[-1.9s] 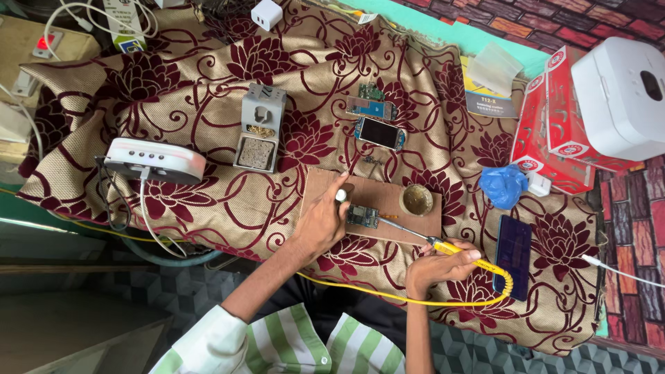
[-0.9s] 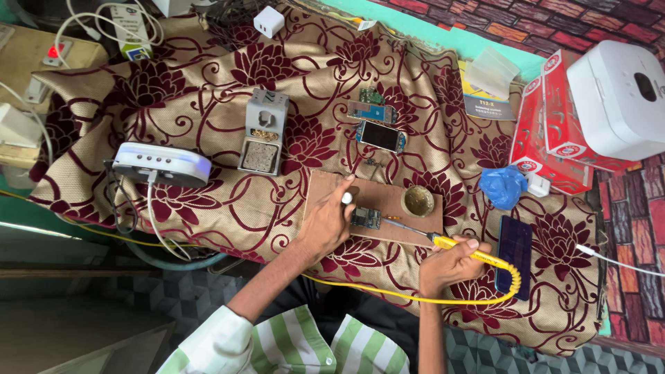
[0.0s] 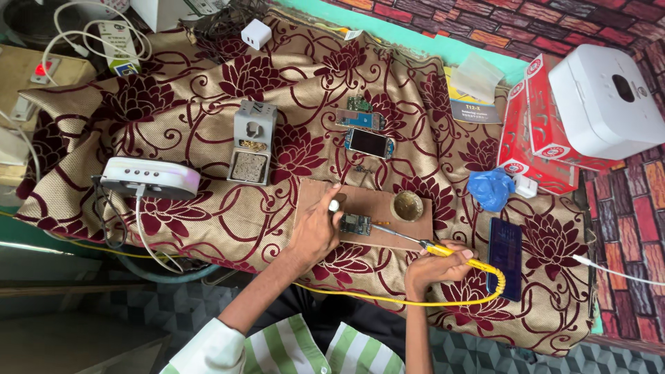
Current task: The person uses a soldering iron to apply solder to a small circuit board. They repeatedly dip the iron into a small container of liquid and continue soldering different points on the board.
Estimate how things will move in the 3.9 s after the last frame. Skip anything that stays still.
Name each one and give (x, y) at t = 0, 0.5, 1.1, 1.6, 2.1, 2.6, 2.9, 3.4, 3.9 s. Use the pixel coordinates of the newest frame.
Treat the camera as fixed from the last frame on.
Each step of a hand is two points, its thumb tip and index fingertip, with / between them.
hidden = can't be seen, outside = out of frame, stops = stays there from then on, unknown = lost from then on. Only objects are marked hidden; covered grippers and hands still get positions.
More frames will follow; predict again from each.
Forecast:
yellow soldering iron: (433, 248) (433, 247) (418, 224) (414, 216) (431, 219) (423, 231) (422, 242) (443, 258) (447, 249)
right hand: (473, 252)/(453, 249) (470, 246)/(455, 246) (431, 210)/(428, 216) (403, 208)/(414, 217) (420, 209)/(426, 221) (413, 222)/(421, 238) (425, 235)/(428, 252) (469, 263)/(455, 260) (462, 254)/(458, 255)

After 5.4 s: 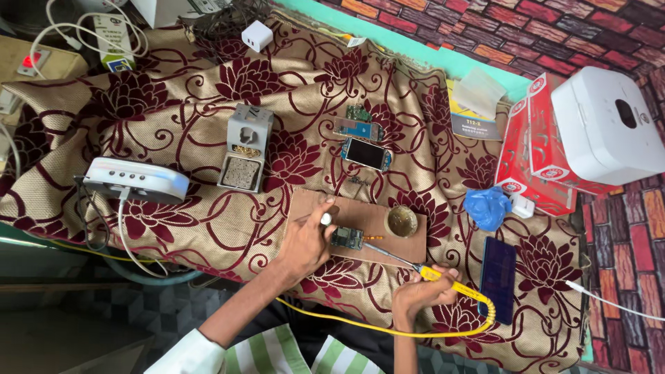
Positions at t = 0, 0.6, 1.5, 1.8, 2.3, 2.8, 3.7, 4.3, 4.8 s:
yellow soldering iron: (427, 272) (421, 269) (408, 266) (408, 258) (412, 263) (420, 274) (408, 271) (405, 266) (411, 273)
left hand: (334, 225)/(328, 199) (333, 224)/(328, 198) (334, 223)/(330, 200) (333, 225)/(330, 200) (335, 225)/(328, 199) (335, 225)/(328, 200) (335, 227)/(328, 199) (329, 225)/(328, 202) (320, 234)/(335, 204)
right hand: (450, 272)/(438, 273) (444, 270)/(430, 271) (413, 257)/(408, 260) (412, 246)/(411, 261) (423, 255)/(419, 273) (447, 279)/(433, 278) (435, 272)/(423, 275) (420, 259)/(414, 269) (433, 272)/(423, 278)

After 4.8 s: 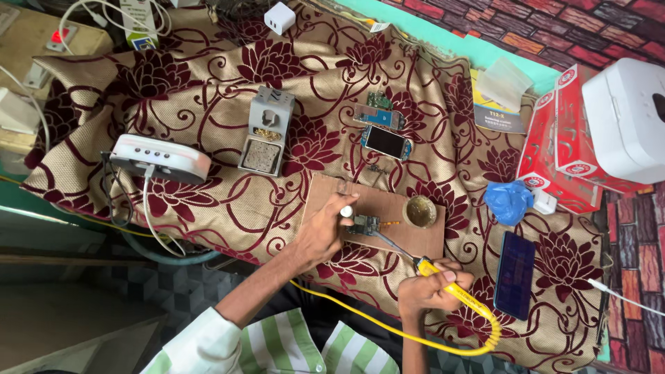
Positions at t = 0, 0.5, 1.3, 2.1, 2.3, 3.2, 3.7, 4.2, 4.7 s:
yellow soldering iron: (429, 270) (431, 267) (423, 262) (415, 247) (421, 235) (421, 241) (430, 237) (424, 242) (425, 257)
left hand: (336, 226)/(354, 197) (336, 229)/(356, 199) (339, 229)/(355, 199) (343, 227)/(355, 194) (344, 220)/(353, 189) (347, 217)/(352, 190) (339, 226)/(351, 192) (346, 207)/(339, 175) (348, 215)/(341, 186)
right hand: (452, 270)/(441, 275) (457, 270)/(443, 272) (443, 256)/(434, 265) (422, 235)/(421, 255) (418, 220)/(421, 241) (414, 221)/(420, 242) (418, 227)/(424, 232) (407, 233)/(417, 238) (426, 246)/(426, 255)

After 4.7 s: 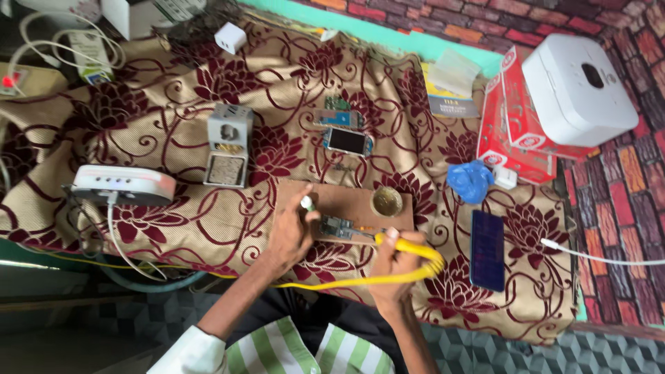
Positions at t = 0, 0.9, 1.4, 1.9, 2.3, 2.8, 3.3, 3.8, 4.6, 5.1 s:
yellow soldering iron: (393, 242) (382, 251) (387, 237) (375, 232) (386, 224) (390, 222) (380, 217) (370, 210) (354, 205) (361, 205)
left hand: (319, 214)/(308, 187) (325, 221)/(319, 199) (307, 238)/(323, 222) (293, 235)/(310, 219) (392, 234)/(401, 213) (398, 237)/(402, 219) (388, 233)/(391, 214) (377, 223)/(381, 206) (364, 215)/(370, 201) (367, 215)/(372, 200)
right hand: (391, 231)/(394, 241) (388, 243)/(389, 252) (382, 226)/(384, 238) (366, 219)/(371, 229) (366, 224)/(383, 214) (444, 229)/(472, 226) (439, 221)/(473, 224) (462, 253)/(512, 248) (463, 351)/(496, 345) (356, 362)/(393, 352)

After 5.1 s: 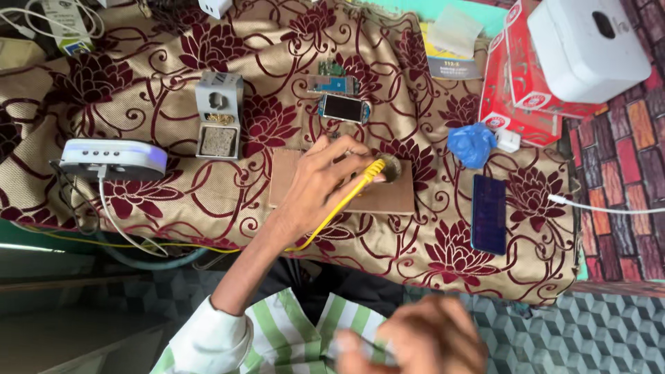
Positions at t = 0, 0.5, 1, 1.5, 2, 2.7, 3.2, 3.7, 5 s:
yellow soldering iron: (363, 172) (361, 160) (362, 158) (363, 166) (370, 173) (385, 195) (391, 198) (386, 203) (426, 202)
left hand: (369, 182)/(374, 167) (368, 170)/(377, 157) (370, 171)/(373, 154) (371, 177)/(370, 157) (376, 183)/(382, 168) (292, 194)/(313, 184) (293, 186)/(298, 176) (316, 171)/(316, 167) (307, 179)/(309, 170)
right hand: (360, 331)/(399, 320) (504, 212)/(523, 192) (486, 210)/(506, 184) (496, 206)/(534, 192) (383, 211)/(405, 185) (381, 194)/(381, 191) (387, 197)/(387, 194) (382, 199)/(384, 196) (434, 201)/(438, 199)

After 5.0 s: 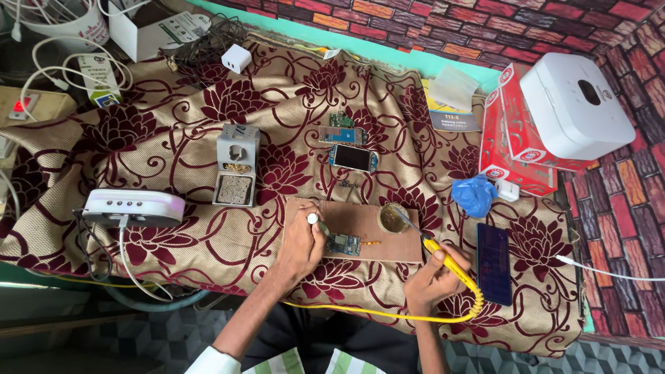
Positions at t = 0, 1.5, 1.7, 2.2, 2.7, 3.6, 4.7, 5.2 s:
yellow soldering iron: (434, 249) (424, 264) (422, 267) (420, 267) (408, 269) (404, 268) (408, 265) (411, 260)
white and green screwdriver: (316, 221) (314, 229) (314, 229) (315, 228) (316, 232) (316, 228) (317, 236) (318, 237)
left hand: (317, 224)/(318, 214) (318, 235)/(316, 234) (318, 233)/(316, 232) (316, 230)/(318, 229) (318, 232)/(321, 231) (317, 230)/(318, 231) (320, 237)/(320, 237) (323, 240)/(319, 239)
right hand: (442, 249)/(445, 246) (450, 261)/(426, 260) (449, 266)/(427, 263) (445, 264)/(425, 265) (429, 262)/(417, 266) (424, 261)/(412, 261) (425, 257)/(413, 258) (435, 254)/(418, 256)

